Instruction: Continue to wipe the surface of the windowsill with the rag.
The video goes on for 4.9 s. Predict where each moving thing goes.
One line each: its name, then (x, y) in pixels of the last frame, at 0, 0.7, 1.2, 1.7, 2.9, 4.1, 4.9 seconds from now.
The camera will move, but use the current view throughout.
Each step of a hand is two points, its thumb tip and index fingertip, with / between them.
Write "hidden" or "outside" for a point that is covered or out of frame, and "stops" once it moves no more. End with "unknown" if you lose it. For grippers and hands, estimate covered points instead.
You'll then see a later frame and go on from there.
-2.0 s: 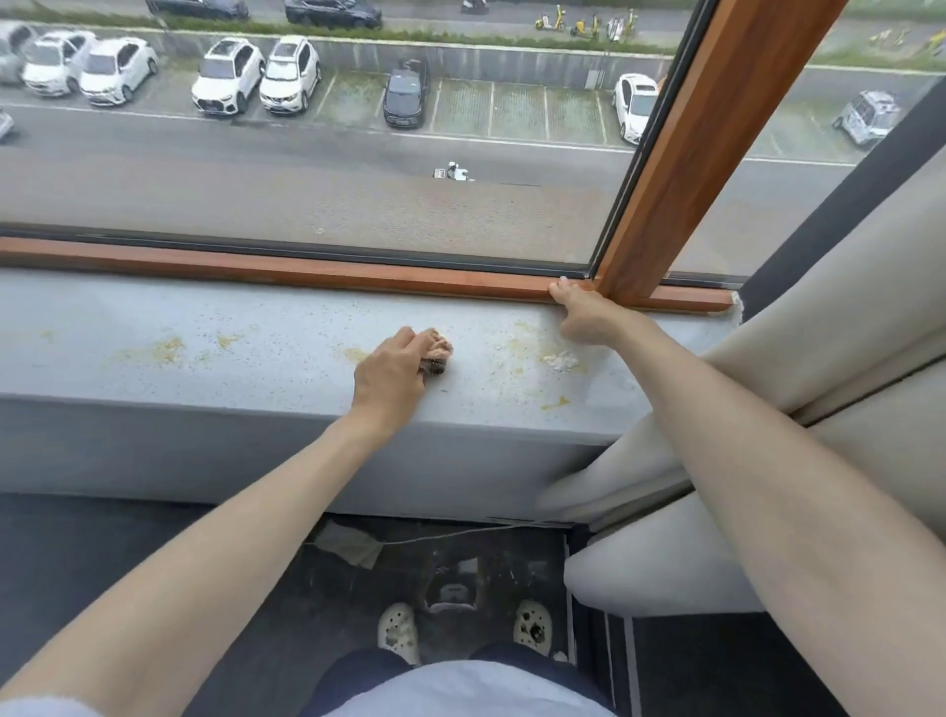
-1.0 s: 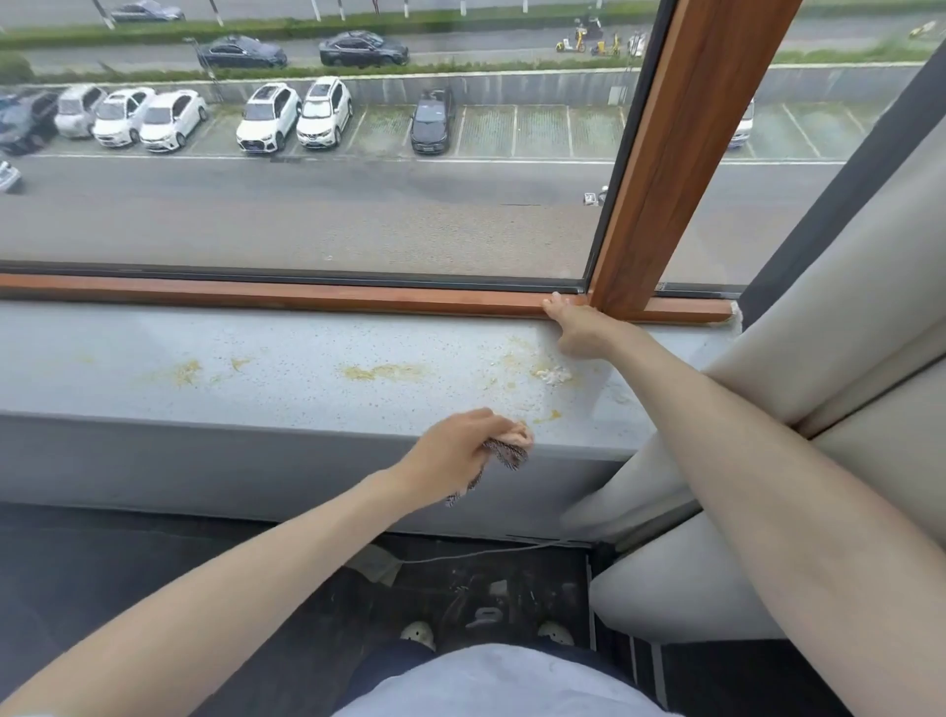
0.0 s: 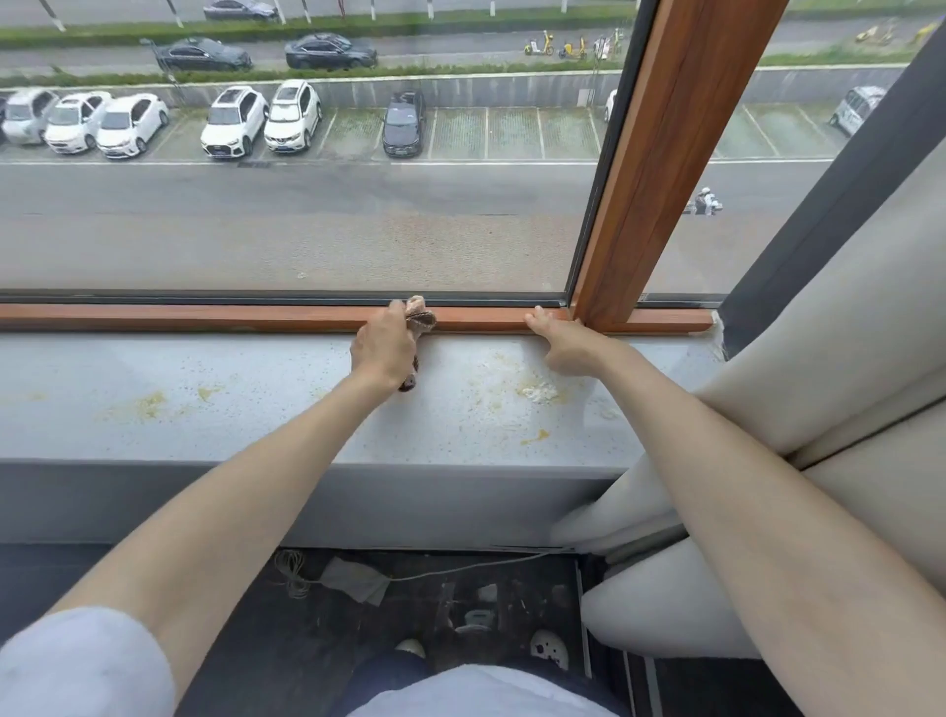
peach rag with dark trim: (417, 325) (517, 345) (537, 333) (563, 364) (531, 382) (503, 369) (492, 315)
left hand: (412, 319)/(402, 318) (491, 352)/(509, 333) (508, 338)/(529, 325) (542, 364)/(567, 350) (508, 384)/(532, 364) (473, 363)/(500, 350) (468, 320)/(492, 297)
right hand: (574, 350)/(533, 311) (569, 353)/(532, 316) (651, 354)/(624, 326) (679, 373)/(655, 351) (684, 373)/(660, 365) (606, 317)/(590, 300) (609, 315)/(589, 304)

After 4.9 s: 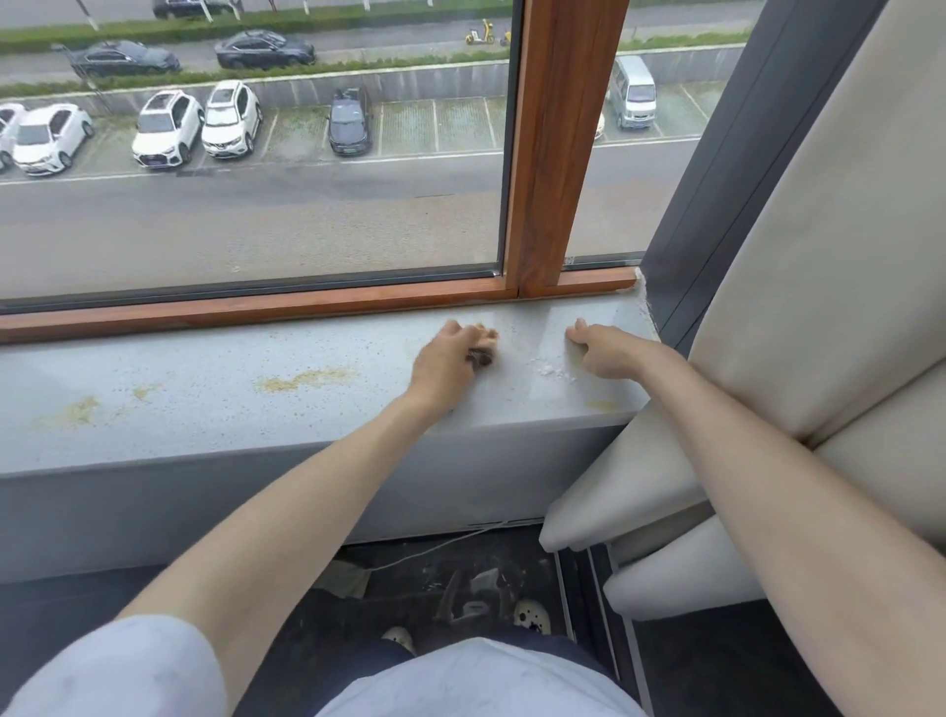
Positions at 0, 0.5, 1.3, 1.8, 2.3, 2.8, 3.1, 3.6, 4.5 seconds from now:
peach rag with dark trim: (480, 352) (498, 376) (471, 309) (585, 308) (643, 313) (607, 323) (591, 316) (625, 401) (547, 336)
left hand: (457, 359)/(478, 333) (478, 381)/(500, 362) (451, 314)/(453, 296) (566, 320)/(578, 303) (633, 310)/(646, 307) (592, 312)/(623, 311) (601, 306)/(603, 303) (611, 395)/(635, 395) (527, 327)/(549, 321)
right hand: (597, 343)/(575, 330) (597, 341)/(578, 332) (596, 344)/(576, 333) (657, 364)/(622, 335) (743, 441)/(739, 461) (705, 422)/(732, 445) (687, 413)/(712, 432) (698, 416)/(696, 424) (704, 438)/(680, 433)

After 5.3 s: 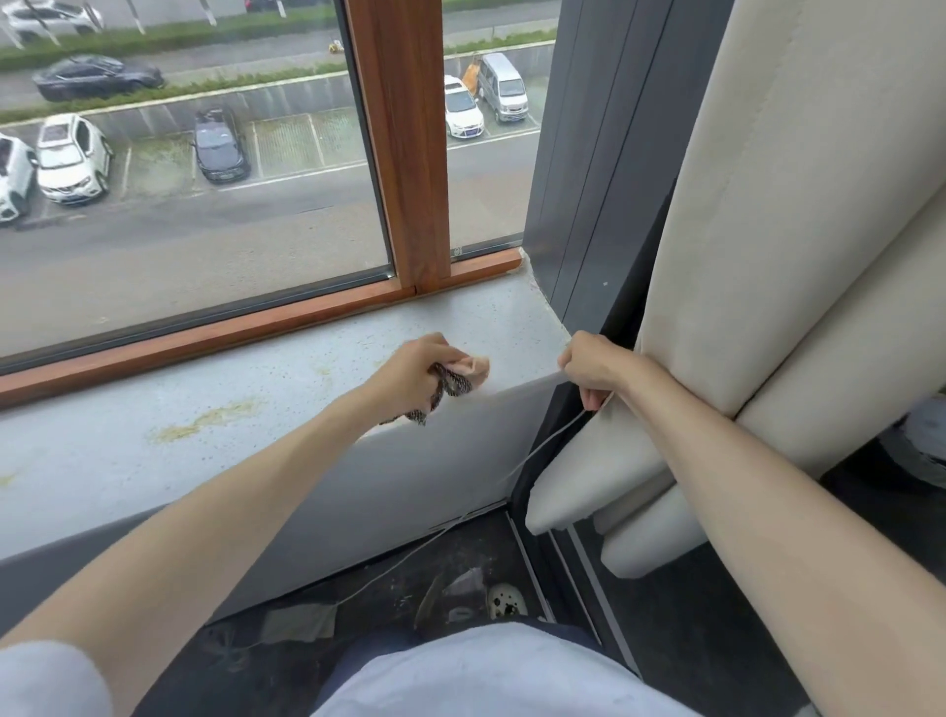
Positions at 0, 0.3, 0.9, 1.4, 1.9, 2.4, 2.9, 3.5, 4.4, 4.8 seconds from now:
peach rag with dark trim: (454, 380) (471, 402) (482, 322) (405, 336) (431, 385) (453, 407) (318, 460) (254, 463) (116, 547) (250, 554)
left hand: (424, 368)/(464, 364) (453, 396)/(480, 388) (458, 322)/(484, 314) (390, 341)/(395, 337) (407, 391)/(426, 374) (441, 410)/(449, 405) (283, 514)/(308, 472) (227, 504)/(245, 463) (112, 630)/(114, 562) (214, 622)/(245, 550)
right hand: (590, 379)/(570, 378) (584, 365)/(573, 379) (603, 366)/(566, 361) (623, 357)/(611, 365) (564, 361)/(544, 350) (544, 373)/(520, 357) (485, 396)/(460, 389) (467, 384)/(437, 376) (381, 447)/(364, 448) (372, 453)/(348, 447)

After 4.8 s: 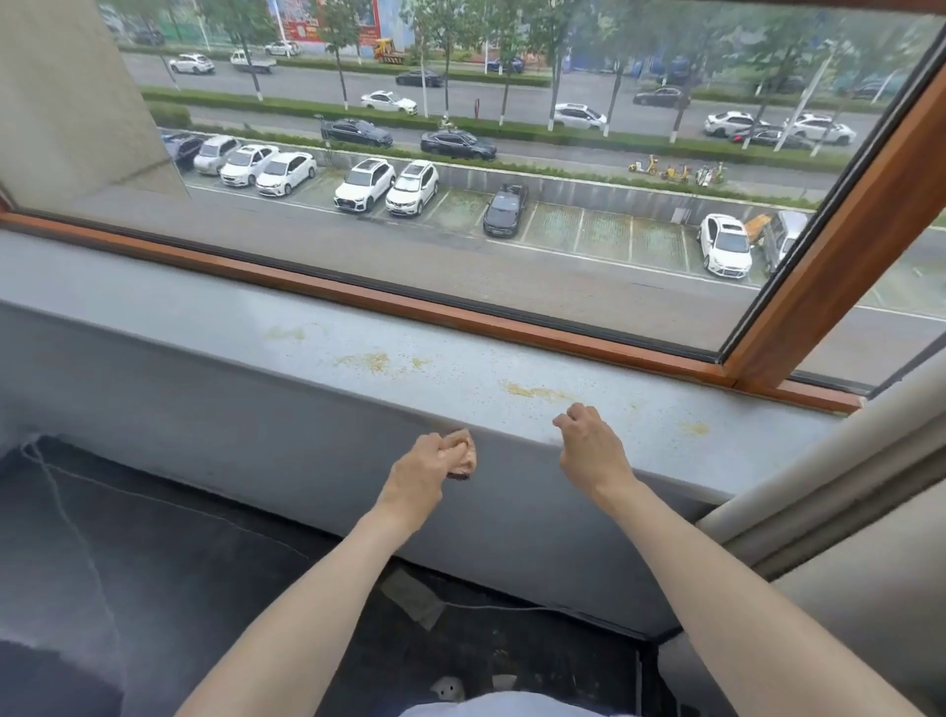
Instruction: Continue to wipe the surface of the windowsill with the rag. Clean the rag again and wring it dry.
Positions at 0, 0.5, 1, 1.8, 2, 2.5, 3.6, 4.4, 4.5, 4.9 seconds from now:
peach rag with dark trim: (460, 454) (383, 526) (191, 638) outside outside hidden hidden hidden hidden hidden
left hand: (419, 480)/(459, 449) (381, 517)/(386, 494) (167, 626)/(195, 596) outside unknown
right hand: (580, 437)/(561, 425) (487, 520)/(463, 503) (293, 604)/(275, 589) outside outside unknown

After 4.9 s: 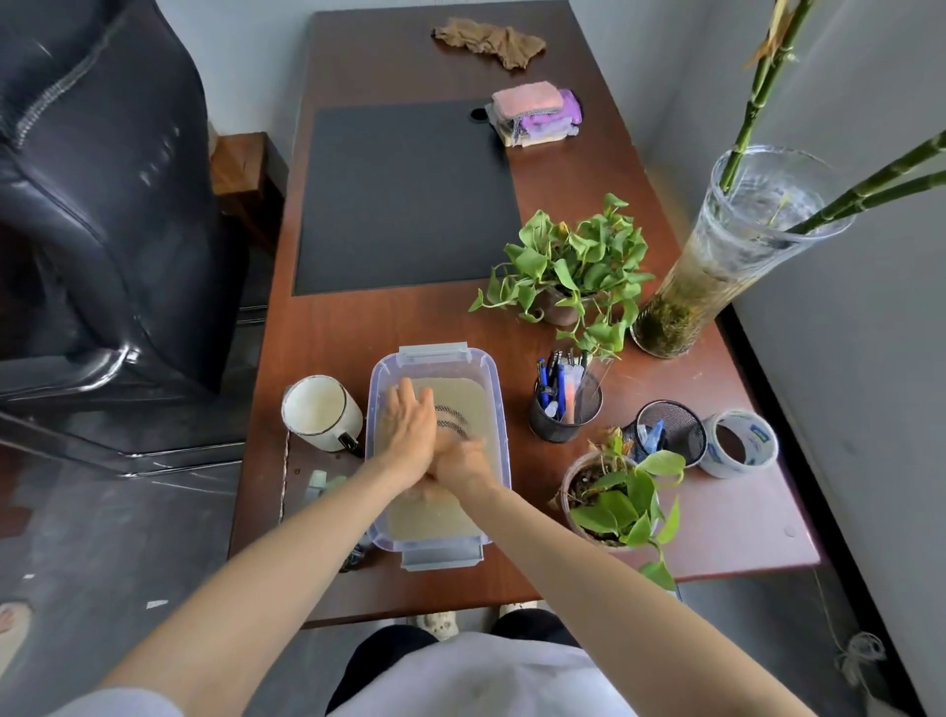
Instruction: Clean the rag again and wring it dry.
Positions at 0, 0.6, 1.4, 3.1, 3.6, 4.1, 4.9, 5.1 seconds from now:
peach rag with dark trim: (440, 451) (425, 471) (427, 471) (438, 472) (429, 468) (426, 459) (428, 456) (425, 452)
left hand: (427, 422)/(419, 406) (407, 423)/(424, 426) (417, 371)/(423, 375) (476, 407)/(462, 419) (439, 412)/(431, 410) (461, 414)/(441, 409) (438, 394)/(431, 402) (432, 392)/(431, 400)
right hand: (429, 451)/(450, 435) (451, 440)/(457, 416) (414, 437)/(414, 451) (463, 433)/(460, 442) unknown

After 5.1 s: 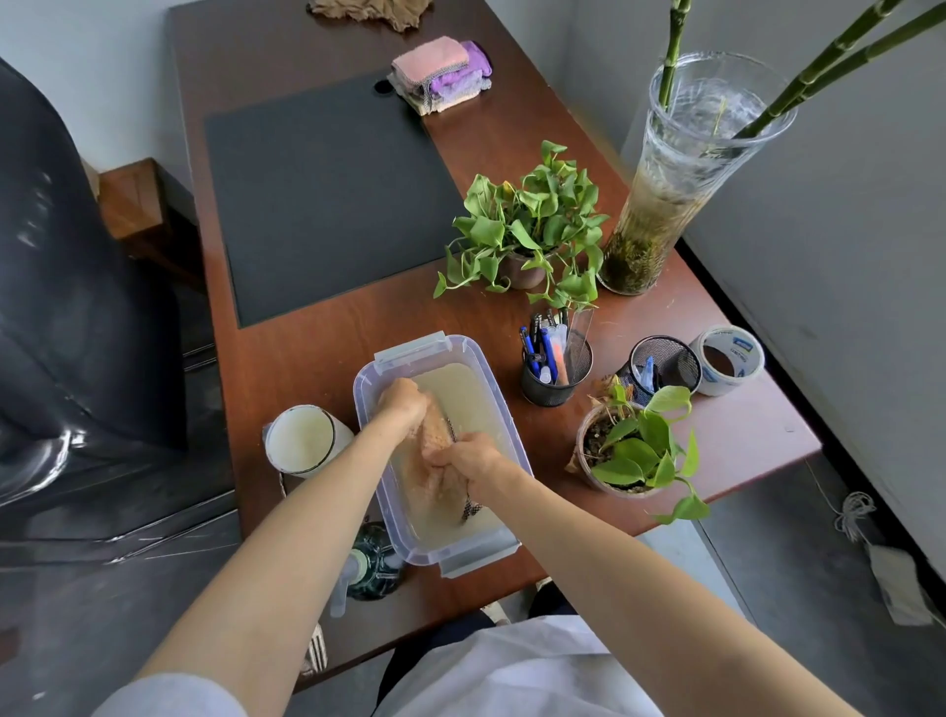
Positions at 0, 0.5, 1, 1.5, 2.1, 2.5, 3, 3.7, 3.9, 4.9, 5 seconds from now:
peach rag with dark trim: (429, 454) (429, 464) (426, 462) (441, 464) (446, 460) (431, 462) (430, 456) (433, 463) (435, 474) (429, 444) (425, 446)
left hand: (419, 392)/(419, 399) (421, 400)/(422, 406) (410, 399)/(410, 397) (446, 413)/(431, 416) (450, 395)/(441, 418) (452, 403)/(439, 408) (440, 405)/(430, 411) (445, 399)/(436, 413) (450, 409)/(445, 428) (425, 375)/(423, 394) (439, 387)/(432, 395)
right hand: (416, 456)/(437, 452) (430, 443)/(447, 451) (427, 461)/(440, 457) (440, 435)/(448, 444) (449, 418)/(440, 437) (431, 437)/(436, 447) (435, 440)/(441, 443) (429, 429)/(435, 443) (437, 417)/(432, 438) (440, 447)/(442, 447) (428, 452)/(435, 451)

